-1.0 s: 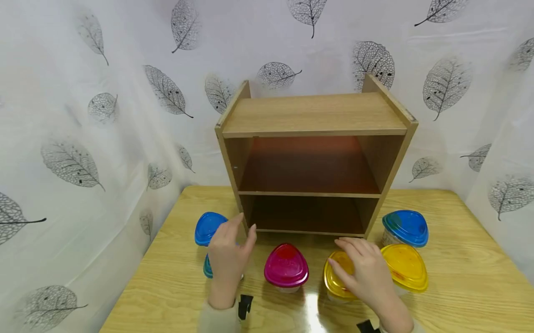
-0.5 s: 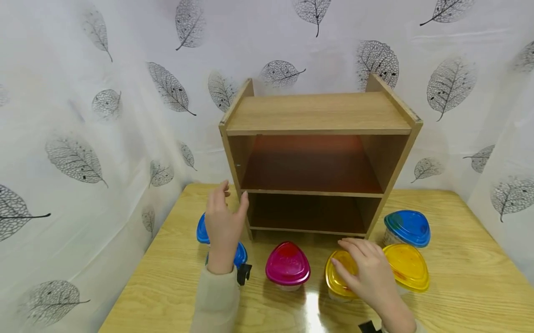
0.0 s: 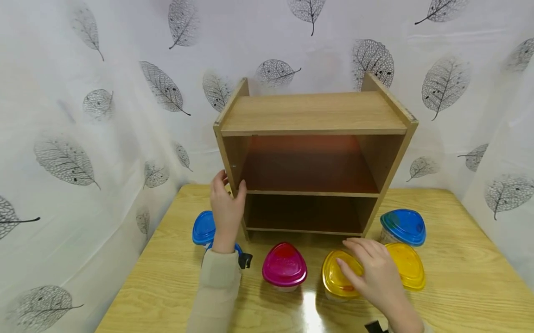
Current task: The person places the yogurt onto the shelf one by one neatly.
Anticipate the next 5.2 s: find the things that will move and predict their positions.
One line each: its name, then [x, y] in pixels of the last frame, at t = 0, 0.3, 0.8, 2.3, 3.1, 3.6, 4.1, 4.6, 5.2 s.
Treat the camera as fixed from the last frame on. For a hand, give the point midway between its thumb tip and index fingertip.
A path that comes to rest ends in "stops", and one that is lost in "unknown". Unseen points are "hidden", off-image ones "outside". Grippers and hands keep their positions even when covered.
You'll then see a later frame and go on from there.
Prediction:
left hand: [234, 176] [235, 176] [238, 180] [239, 184] [237, 185] [237, 187] [238, 186] stops
right hand: [341, 252] [346, 253] [375, 243] [411, 217] [398, 215] stops

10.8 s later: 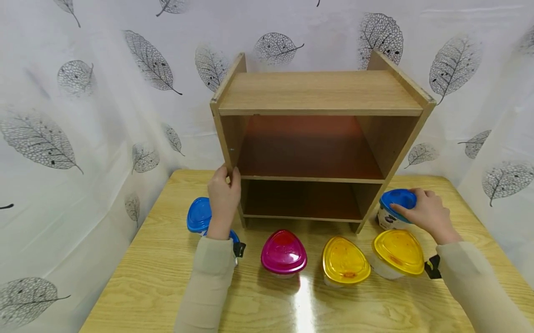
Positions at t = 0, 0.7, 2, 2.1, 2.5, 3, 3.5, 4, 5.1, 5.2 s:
right hand: [402, 199] [405, 196] [403, 197] [404, 197] [405, 199] [406, 198] [412, 197] [407, 197] [418, 197] [417, 196]

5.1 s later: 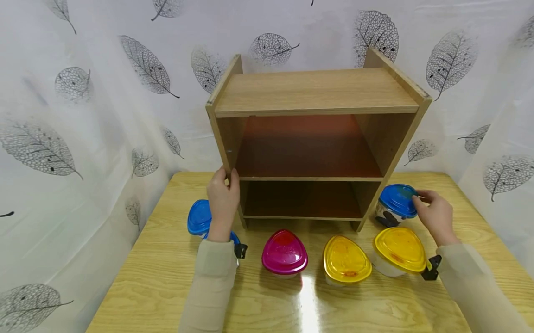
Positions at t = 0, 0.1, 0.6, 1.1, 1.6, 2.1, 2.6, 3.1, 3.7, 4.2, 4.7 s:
blue-lidded yogurt cup: [396, 205] [395, 205] [395, 205] [394, 204] [394, 204] [394, 204] [394, 203] [394, 204] [410, 197] [424, 183] [444, 159]
right hand: [418, 194] [416, 193] [421, 204] [417, 201] [415, 196] [402, 209] [396, 207] [397, 207] [413, 197] [425, 183] [445, 158]

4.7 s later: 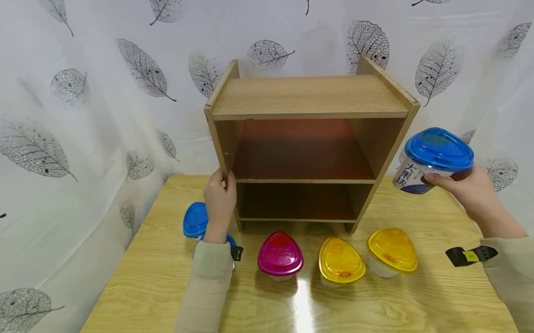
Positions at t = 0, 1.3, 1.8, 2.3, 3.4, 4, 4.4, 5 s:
blue-lidded yogurt cup: [432, 162] hidden hidden [419, 45] [322, 56] [290, 54] [271, 55] [255, 57]

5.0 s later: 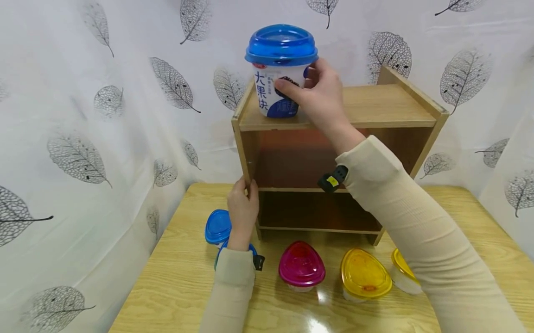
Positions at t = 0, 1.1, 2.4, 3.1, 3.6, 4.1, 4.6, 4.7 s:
right hand: [286, 71] [284, 76] [340, 84] [378, 145] [395, 194] [409, 225] [414, 248] [416, 250]

